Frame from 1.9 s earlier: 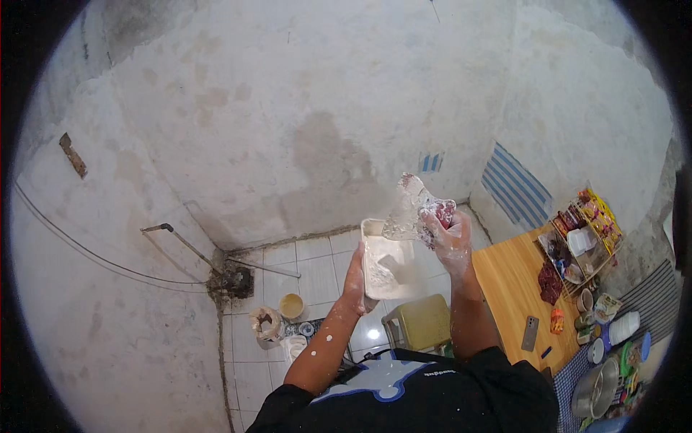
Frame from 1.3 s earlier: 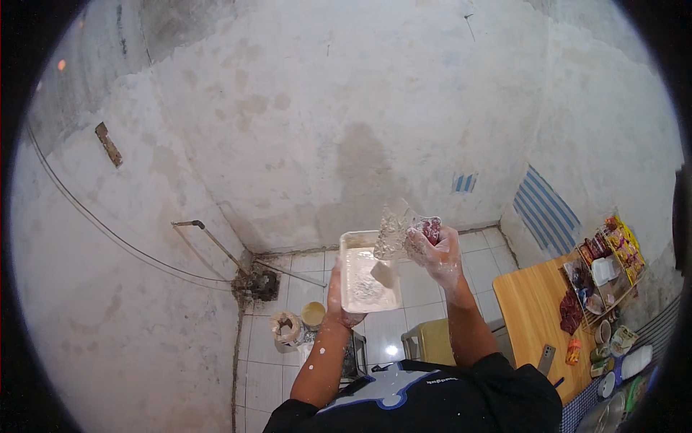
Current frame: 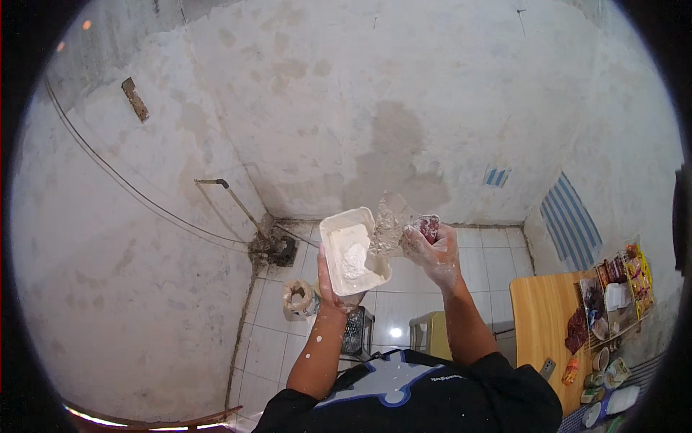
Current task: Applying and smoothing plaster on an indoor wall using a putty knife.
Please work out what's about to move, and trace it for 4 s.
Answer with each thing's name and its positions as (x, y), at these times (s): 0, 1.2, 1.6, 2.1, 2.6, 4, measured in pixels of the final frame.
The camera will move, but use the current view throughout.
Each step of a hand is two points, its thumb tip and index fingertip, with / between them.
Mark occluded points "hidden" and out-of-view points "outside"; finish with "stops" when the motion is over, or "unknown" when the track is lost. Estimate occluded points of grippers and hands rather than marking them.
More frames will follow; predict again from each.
white rectangular plastic tub of plaster: (355, 251) (352, 238) (339, 245) (325, 248) (323, 249) (319, 253)
wide putty knife with red handle: (400, 226) (376, 232) (359, 243) (346, 240) (337, 232) (328, 234)
left hand: (331, 244)/(359, 230) (324, 232)/(352, 217) (311, 242)/(335, 225) (296, 244)/(319, 227) (292, 245)/(315, 228) (288, 252)/(311, 233)
right hand: (410, 231)/(409, 240) (381, 234)/(386, 229) (373, 256)/(371, 247) (362, 245)/(358, 238) (349, 241)/(347, 235) (340, 243)/(340, 235)

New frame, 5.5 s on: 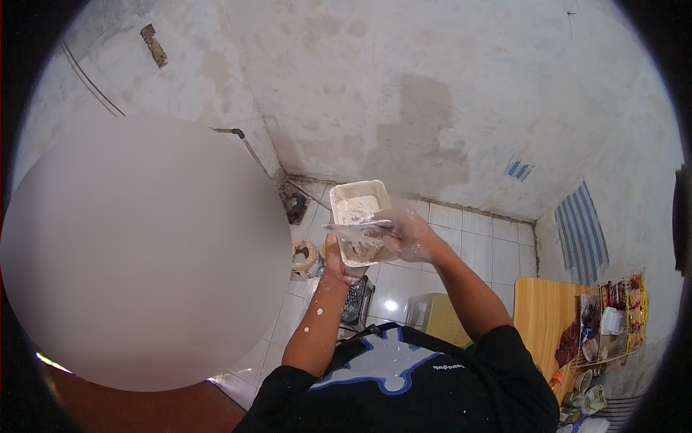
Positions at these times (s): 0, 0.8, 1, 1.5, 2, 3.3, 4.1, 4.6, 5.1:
white rectangular plastic tub of plaster: (362, 221) (341, 226) (342, 226) (340, 226) (344, 229) (336, 231) (326, 229) (328, 232) (305, 241)
wide putty knife with red handle: (362, 227) (360, 222) (354, 218) (356, 210) (334, 203) (337, 197) (340, 228) (333, 202) (340, 228)
left hand: (330, 220)/(359, 206) (317, 221)/(343, 202) (318, 220)/(342, 202) (313, 217)/(339, 199) (318, 218)/(341, 202) (305, 225)/(332, 209) (304, 228)/(325, 210) (299, 233)/(321, 214) (279, 245)/(295, 225)
right hand: (389, 232)/(374, 224) (383, 232)/(373, 221) (369, 226)/(369, 219) (366, 223)/(372, 217) (346, 215)/(349, 211) (353, 204)/(349, 194) (354, 243)/(356, 237) (346, 210)/(353, 203) (348, 236)/(355, 229)

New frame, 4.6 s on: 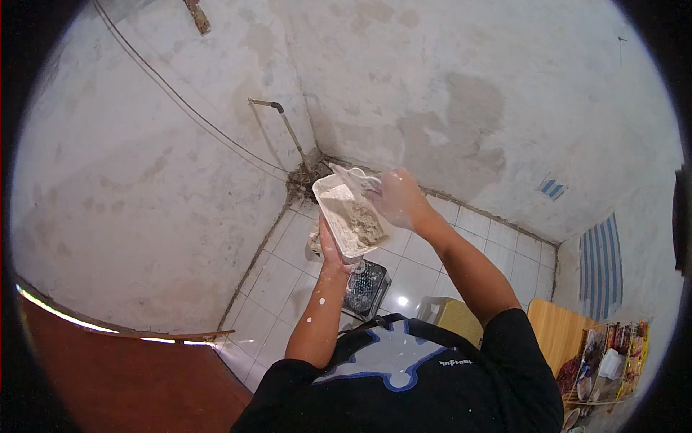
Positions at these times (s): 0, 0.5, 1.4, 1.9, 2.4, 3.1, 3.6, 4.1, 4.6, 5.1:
white rectangular plastic tub of plaster: (351, 214) (327, 219) (327, 221) (332, 220) (335, 221) (344, 224) (343, 226) (324, 228) (314, 229) (301, 231)
wide putty knife with red handle: (361, 185) (365, 212) (338, 216) (340, 206) (337, 200) (345, 205) (348, 198) (344, 246) (337, 229) (339, 234)
left hand: (322, 211)/(347, 196) (300, 220)/(320, 202) (300, 225)/(320, 207) (303, 221)/(323, 205) (307, 221)/(327, 205) (315, 222)/(336, 208) (314, 222)/(336, 209) (298, 231)/(316, 214) (292, 236)/(306, 216) (278, 242)/(292, 218)
right hand: (373, 195)/(382, 189) (372, 222)/(380, 216) (349, 221)/(342, 212) (351, 218)/(342, 206) (358, 212)/(346, 205) (357, 210)/(348, 204) (360, 205)/(351, 199) (366, 243)/(351, 237) (353, 230)/(359, 224) (338, 245)/(341, 250)

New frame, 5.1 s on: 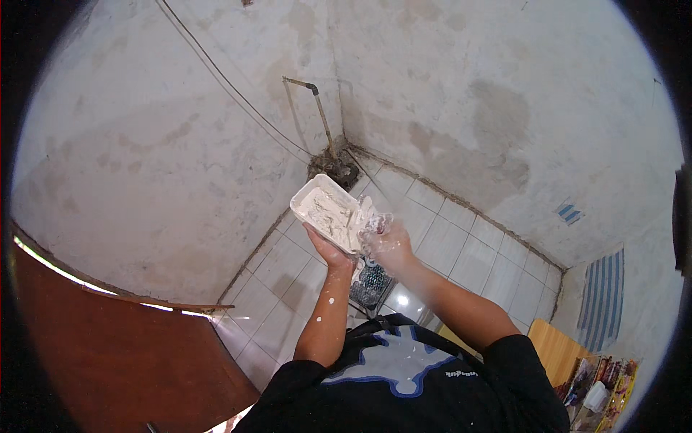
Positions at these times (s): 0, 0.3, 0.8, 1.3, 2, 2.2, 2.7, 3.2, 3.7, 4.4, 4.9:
white rectangular plastic tub of plaster: (329, 213) (335, 212) (329, 207) (334, 211) hidden hidden hidden (330, 200) (333, 205) (336, 207) (332, 200)
wide putty knife with red handle: (368, 222) (357, 202) (351, 239) (338, 246) (341, 244) (344, 244) (343, 247) (382, 208) (405, 186) (370, 202) (354, 225)
left hand: (304, 222)/(321, 199) (314, 222)/(330, 200) (298, 211)/(319, 191) (303, 232)/(326, 216) unknown
right hand: (365, 233)/(367, 239) (359, 218)/(367, 216) (369, 256)/(356, 237) (356, 265)/(349, 247) (361, 268)/(356, 250) (360, 268)/(352, 246) (364, 269)/(355, 251) (390, 211)/(388, 199) (409, 200)/(406, 196) (373, 214)/(380, 218) (358, 240)/(360, 236)

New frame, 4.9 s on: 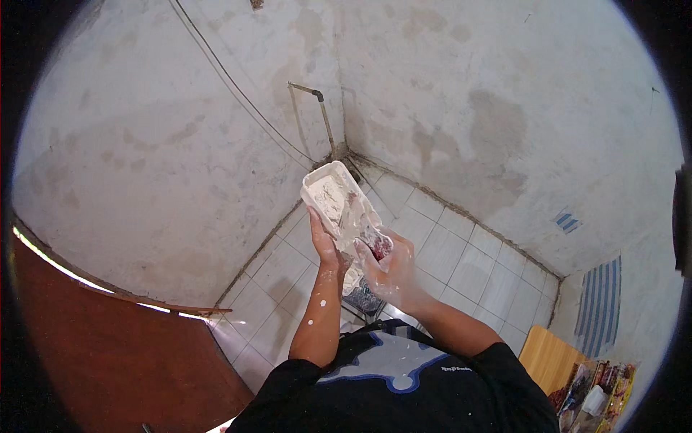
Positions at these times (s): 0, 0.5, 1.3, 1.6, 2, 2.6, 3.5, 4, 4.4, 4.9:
white rectangular plastic tub of plaster: (338, 204) (339, 208) (357, 222) (358, 221) (360, 222) (396, 220) (471, 207) (488, 177) (488, 164) (481, 147)
wide putty knife with red handle: (361, 227) (367, 225) (375, 214) (360, 217) (378, 201) (417, 220) (493, 226) (517, 176) (501, 173) (488, 156)
left hand: (308, 210)/(327, 192) (309, 211)/(328, 193) (326, 216)/(349, 202) (331, 215)/(352, 202) (328, 217)/(351, 203) (367, 212)/(388, 203) (452, 194)/(467, 190) (472, 165)/(484, 165) (472, 154)/(485, 155) (466, 140)/(477, 138)
right hand: (366, 242)/(367, 239) (378, 241)/(376, 233) (383, 236)/(372, 215) (380, 233)/(366, 212) (389, 218)/(377, 204) (437, 239)/(425, 222) (490, 235)/(493, 239) (510, 183)/(509, 181) (511, 178)/(508, 174) (497, 161)/(494, 157)

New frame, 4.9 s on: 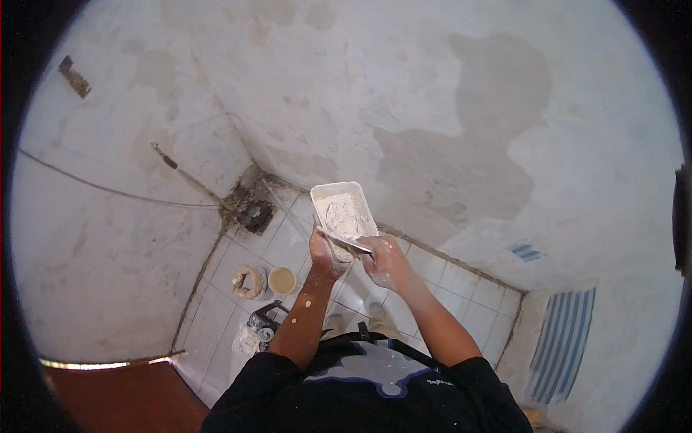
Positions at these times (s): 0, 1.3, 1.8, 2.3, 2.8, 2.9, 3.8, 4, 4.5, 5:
white rectangular plastic tub of plaster: (345, 219) (240, 304) (237, 272) (245, 259) (248, 246) (245, 244) (238, 245) (247, 240) (254, 239) (255, 236)
wide putty knife with red handle: (348, 242) (258, 313) (233, 295) (229, 261) (225, 228) (226, 251) (267, 268) (250, 231) (262, 234) (279, 229)
left hand: (315, 216)/(341, 203) (222, 323)/(227, 296) (220, 294)/(224, 269) (220, 274)/(229, 250) (219, 261)/(230, 236) (220, 260)/(230, 236) (215, 259)/(227, 232) (215, 258)/(228, 232) (222, 254)/(236, 226) (227, 251)/(241, 222)
right hand: (364, 250)/(360, 242) (269, 302)/(257, 304) (245, 292)/(237, 282) (251, 259)/(237, 255) (247, 238)/(238, 229) (242, 251)/(234, 241) (289, 259)/(275, 256) (273, 233)/(259, 225) (286, 237)/(272, 233) (292, 241)/(298, 233)

